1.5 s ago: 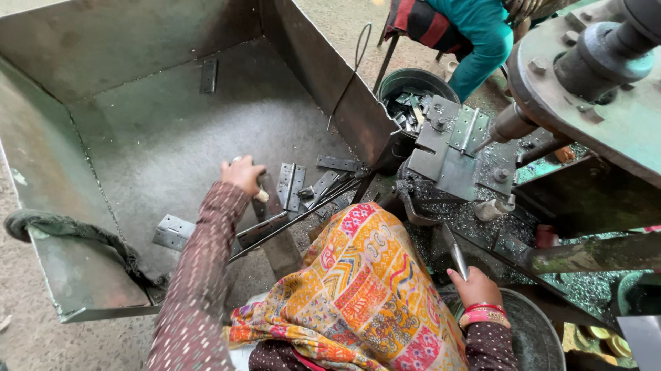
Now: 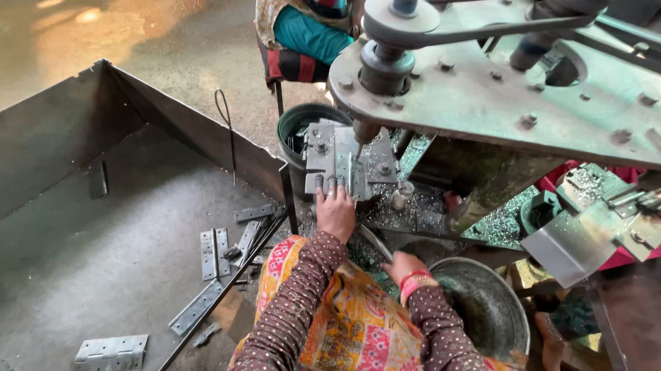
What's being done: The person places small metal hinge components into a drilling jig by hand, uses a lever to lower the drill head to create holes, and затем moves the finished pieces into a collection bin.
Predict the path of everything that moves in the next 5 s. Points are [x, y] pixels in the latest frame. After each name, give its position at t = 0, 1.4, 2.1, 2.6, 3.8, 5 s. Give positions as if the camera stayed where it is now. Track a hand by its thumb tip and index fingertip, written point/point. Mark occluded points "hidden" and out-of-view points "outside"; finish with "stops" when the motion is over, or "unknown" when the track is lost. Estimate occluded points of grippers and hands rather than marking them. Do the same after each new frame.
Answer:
steel butt hinge: [348, 177] [346, 151] [344, 145] [350, 173] [348, 172] [344, 145]
left hand: [349, 198]/[345, 185] [345, 187]/[343, 185] [345, 174]/[341, 177] [357, 192]/[352, 192] [350, 195]/[345, 185] [346, 177]/[343, 170]
right hand: [383, 263]/[395, 262] [377, 270]/[391, 271] [380, 253]/[397, 258] [376, 246]/[395, 253] [380, 260]/[393, 258] [378, 248]/[394, 249]

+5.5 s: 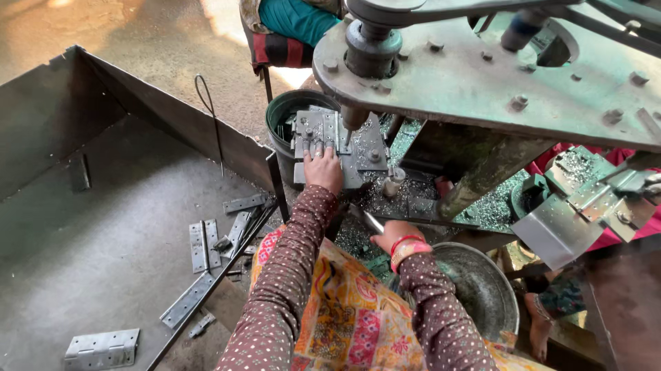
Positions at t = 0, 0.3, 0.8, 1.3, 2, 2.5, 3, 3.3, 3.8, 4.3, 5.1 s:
metal drill lever: [368, 218] [371, 231] [361, 221] [361, 220] [366, 224] [369, 223] [370, 221] [372, 218] [368, 214] [370, 214] [372, 233]
steel butt hinge: [335, 134] [336, 131] [338, 129] [338, 129] [338, 129] [338, 129] [338, 108] [339, 110] hidden hidden hidden
steel butt hinge: [188, 300] [188, 300] [197, 283] [183, 281] [233, 208] [345, 175] [341, 150] [341, 148] [340, 151] [341, 140] [339, 125]
left hand: [335, 168]/[333, 166] [340, 166]/[340, 168] [199, 284]/[191, 271] [194, 286]/[186, 273] [238, 210]/[234, 197] [358, 192]/[344, 178] [346, 180]/[339, 174] [345, 172]/[339, 166] [342, 172]/[336, 168] [345, 164]/[340, 162] [339, 151]/[336, 152]
right hand: [376, 243]/[390, 246] [379, 257]/[394, 258] [382, 241]/[403, 246] [382, 241]/[402, 245] [377, 244]/[394, 248] [375, 243]/[392, 244] [378, 251]/[394, 252] [378, 241]/[393, 239] [375, 237]/[390, 234] [379, 238]/[395, 237] [375, 258]/[390, 261]

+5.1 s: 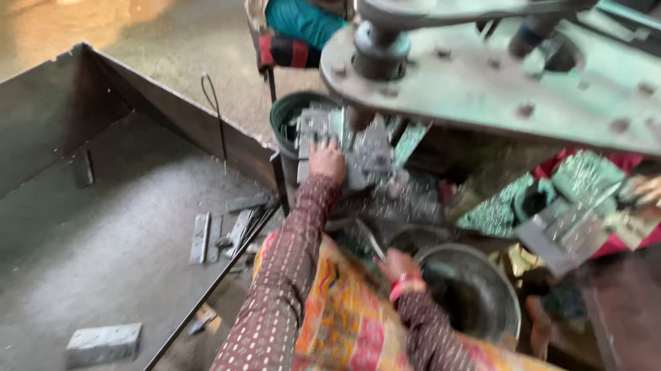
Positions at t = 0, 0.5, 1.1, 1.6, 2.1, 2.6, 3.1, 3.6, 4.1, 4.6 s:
metal drill lever: [369, 237] [373, 221] [373, 221] [363, 236] [366, 221] [368, 219] [368, 220] [361, 224] stops
steel butt hinge: [339, 128] [353, 187] [337, 166] [337, 164] [336, 149] [339, 138] [337, 130] stops
steel butt hinge: [206, 238] [206, 238] [206, 238] [206, 238] [206, 238] [206, 238] [206, 238] [206, 238] [207, 249] [192, 270]
left hand: [337, 153]/[334, 154] [342, 201]/[343, 188] [343, 176]/[320, 158] [343, 179]/[332, 169] [338, 166]/[332, 160] [341, 164]/[339, 159] [341, 158]/[336, 156] [253, 195]/[244, 185] [207, 223]/[207, 214] [171, 253]/[154, 246]
right hand: [371, 261]/[386, 265] [382, 205]/[400, 200] [381, 208]/[396, 204] [367, 256]/[382, 252] [371, 244]/[385, 241] [375, 243]/[388, 239] [375, 240]/[389, 239] [379, 252]/[395, 254] stops

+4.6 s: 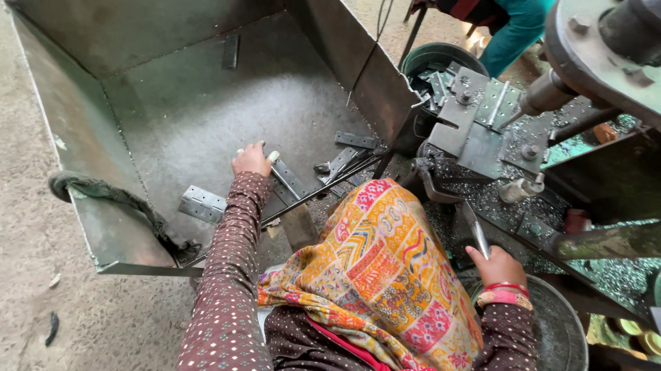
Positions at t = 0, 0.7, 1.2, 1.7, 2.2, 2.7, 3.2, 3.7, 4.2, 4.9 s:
metal drill lever: [467, 214] [469, 218] [488, 229] [491, 217] [493, 215] [476, 229] [477, 229] [476, 229] [475, 223] [524, 223]
steel butt hinge: [498, 105] [498, 105] [498, 105] [498, 105] [498, 105] [508, 95] hidden hidden hidden hidden
steel butt hinge: [286, 181] [324, 179] [475, 161] [470, 173] [493, 159] [498, 143] [498, 127] [501, 118] [505, 102] [510, 174]
left hand: [276, 158]/[265, 146] [320, 166]/[310, 167] [444, 150]/[435, 153] [437, 184]/[437, 184] [482, 187]/[477, 167] [472, 173]/[469, 156] [477, 156]/[474, 147] [481, 146]/[478, 143] [478, 131]/[475, 133] [487, 184]/[488, 177]
right hand: [469, 247]/[486, 260] [465, 247]/[480, 256] [472, 244]/[488, 249] [479, 236]/[496, 238] [479, 236]/[498, 236] [465, 256]/[476, 263] [468, 254]/[480, 258] [465, 254]/[478, 258] [461, 251]/[473, 258] [535, 206]/[551, 211]

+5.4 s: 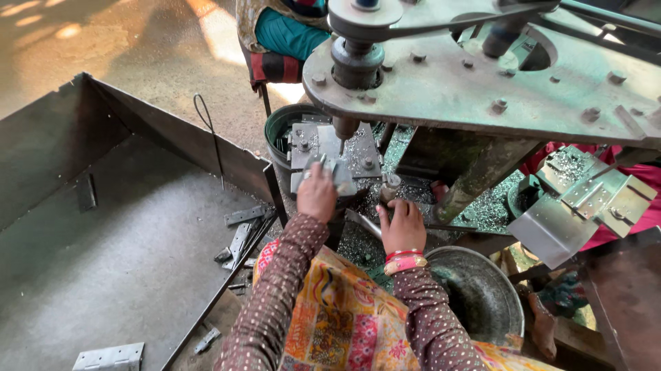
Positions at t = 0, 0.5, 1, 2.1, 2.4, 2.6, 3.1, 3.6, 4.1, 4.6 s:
metal drill lever: [364, 222] [361, 224] [364, 223] [362, 231] [364, 234] [360, 229] [376, 222] [359, 232] [359, 235] [355, 228]
steel butt hinge: [333, 171] [334, 168] [339, 178] [331, 157] [332, 143] [331, 142] [349, 125] [328, 136] [329, 134] [334, 135]
steel butt hinge: [108, 359] [108, 359] [108, 359] [108, 359] [108, 359] [108, 359] [108, 359] [108, 359] [108, 359] [78, 362]
left hand: [342, 186]/[321, 174] [340, 183]/[329, 179] [349, 193]/[334, 190] [332, 182]/[329, 181] [335, 169]/[334, 169] [334, 175]/[332, 173] [347, 162]/[344, 156] [329, 166]/[327, 167] [330, 165]/[330, 165] [137, 311]/[106, 310]
right hand: [379, 204]/[393, 203] [365, 242]/[383, 237] [371, 245]/[384, 236] [367, 251]/[382, 251] [369, 255]/[384, 256] [368, 253]/[384, 251] [383, 240]/[402, 243] [369, 250]/[386, 251] [372, 254]/[389, 259] [380, 249]/[401, 252]

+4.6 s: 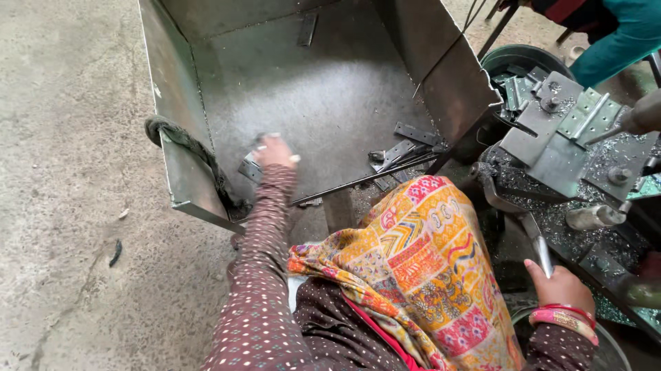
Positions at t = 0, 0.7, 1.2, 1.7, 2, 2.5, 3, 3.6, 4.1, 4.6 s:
metal drill lever: [529, 225] [537, 227] [535, 231] [526, 239] [534, 231] [529, 238] [524, 236] [528, 232] [527, 234] [562, 232]
steel butt hinge: [590, 115] [590, 115] [590, 115] [600, 95] [605, 91] hidden hidden hidden hidden hidden
steel butt hinge: [254, 167] [357, 168] outside outside outside outside outside outside outside outside
left hand: [291, 156]/[273, 139] [336, 159]/[343, 154] [570, 191]/[584, 169] [550, 171]/[548, 156] [544, 173]/[545, 157] [546, 165]/[549, 150] [546, 160]/[547, 149] [559, 151]/[555, 140] [561, 134]/[554, 134] [556, 187]/[560, 179]
right hand: [530, 262]/[548, 281] [531, 255]/[546, 270] [525, 255]/[541, 267] [517, 263]/[530, 278] [530, 257]/[543, 270] [522, 264]/[530, 274] [515, 260]/[531, 270] [522, 254]/[536, 269] [523, 252]/[537, 269] [599, 227]/[617, 237]

